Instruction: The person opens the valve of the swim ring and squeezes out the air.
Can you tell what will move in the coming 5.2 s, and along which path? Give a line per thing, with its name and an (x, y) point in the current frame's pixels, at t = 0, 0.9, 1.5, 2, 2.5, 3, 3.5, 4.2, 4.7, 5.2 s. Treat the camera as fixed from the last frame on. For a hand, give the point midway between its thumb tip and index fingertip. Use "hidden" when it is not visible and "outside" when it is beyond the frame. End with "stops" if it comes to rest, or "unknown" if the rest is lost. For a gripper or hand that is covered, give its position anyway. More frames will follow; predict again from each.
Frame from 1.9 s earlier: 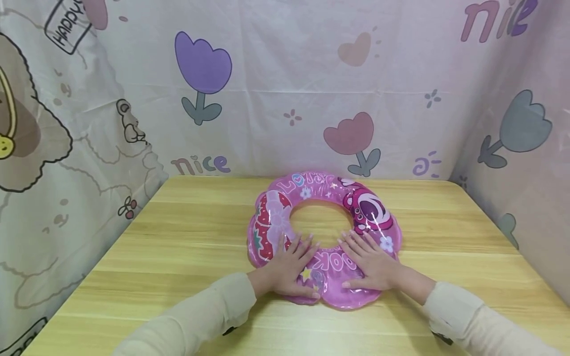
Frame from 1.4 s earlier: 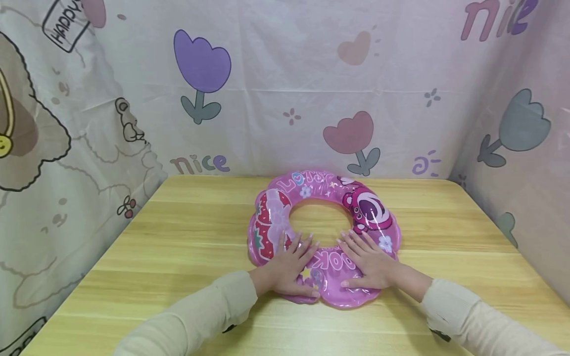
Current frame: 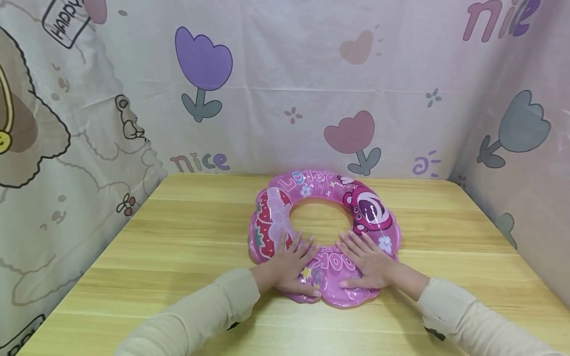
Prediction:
pink inflatable swim ring: (325, 236) (326, 237) (324, 238) (323, 238) (323, 238) (322, 238) (322, 237) (316, 234) (309, 234) (308, 240)
left hand: (315, 272) (315, 273) (307, 265) (296, 263) (299, 268) (298, 269) (303, 268) (307, 277) (315, 283) (331, 300)

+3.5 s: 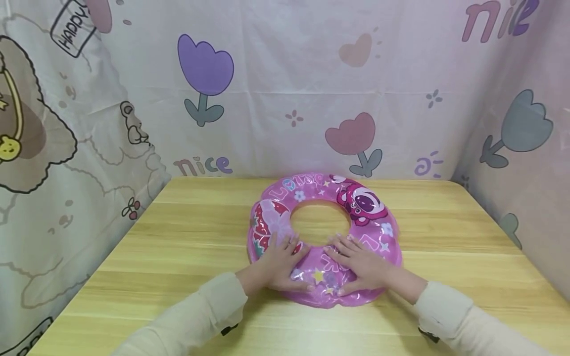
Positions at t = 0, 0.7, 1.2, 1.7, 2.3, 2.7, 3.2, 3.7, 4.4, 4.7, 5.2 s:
pink inflatable swim ring: (324, 238) (318, 235) (311, 236) (310, 242) stops
left hand: (305, 269) (310, 278) (317, 285) (333, 301) (313, 271) (302, 264) (301, 268) (301, 275) unknown
right hand: (326, 272) (353, 254) (358, 242) (368, 227) (340, 232) (315, 266) (305, 273) (305, 276) stops

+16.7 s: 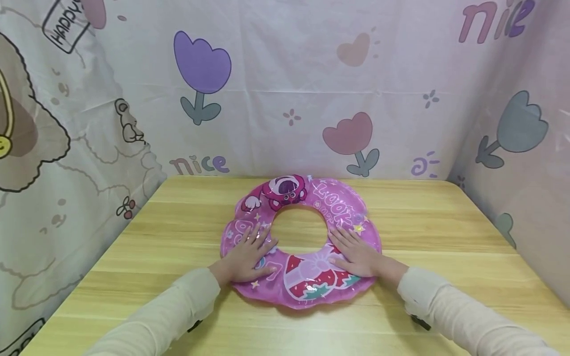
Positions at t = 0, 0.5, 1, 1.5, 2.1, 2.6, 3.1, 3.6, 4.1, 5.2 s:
pink inflatable swim ring: (301, 241) (301, 240) (301, 240) (299, 239) (300, 236) (302, 232) (307, 237) (314, 244) stops
left hand: (270, 256) (270, 255) (266, 244) (263, 232) (265, 233) (270, 232) (281, 245) (291, 270) (304, 285) (311, 282)
right hand: (325, 248) (325, 247) (326, 241) (325, 235) (324, 233) (326, 227) (312, 245) (320, 261) (335, 250) (314, 279)

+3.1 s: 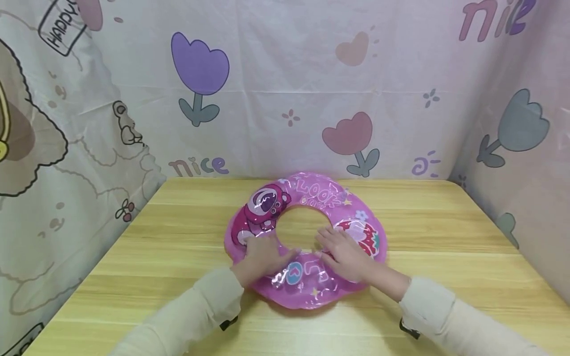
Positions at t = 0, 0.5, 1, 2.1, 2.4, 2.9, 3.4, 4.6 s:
pink inflatable swim ring: (306, 238) (314, 246) stops
left hand: (280, 247) (290, 273) (304, 288) (311, 284) (309, 279) (310, 286) (306, 296) (301, 288)
right hand: (312, 247) (320, 263) (336, 252) (314, 282) (314, 282) unknown

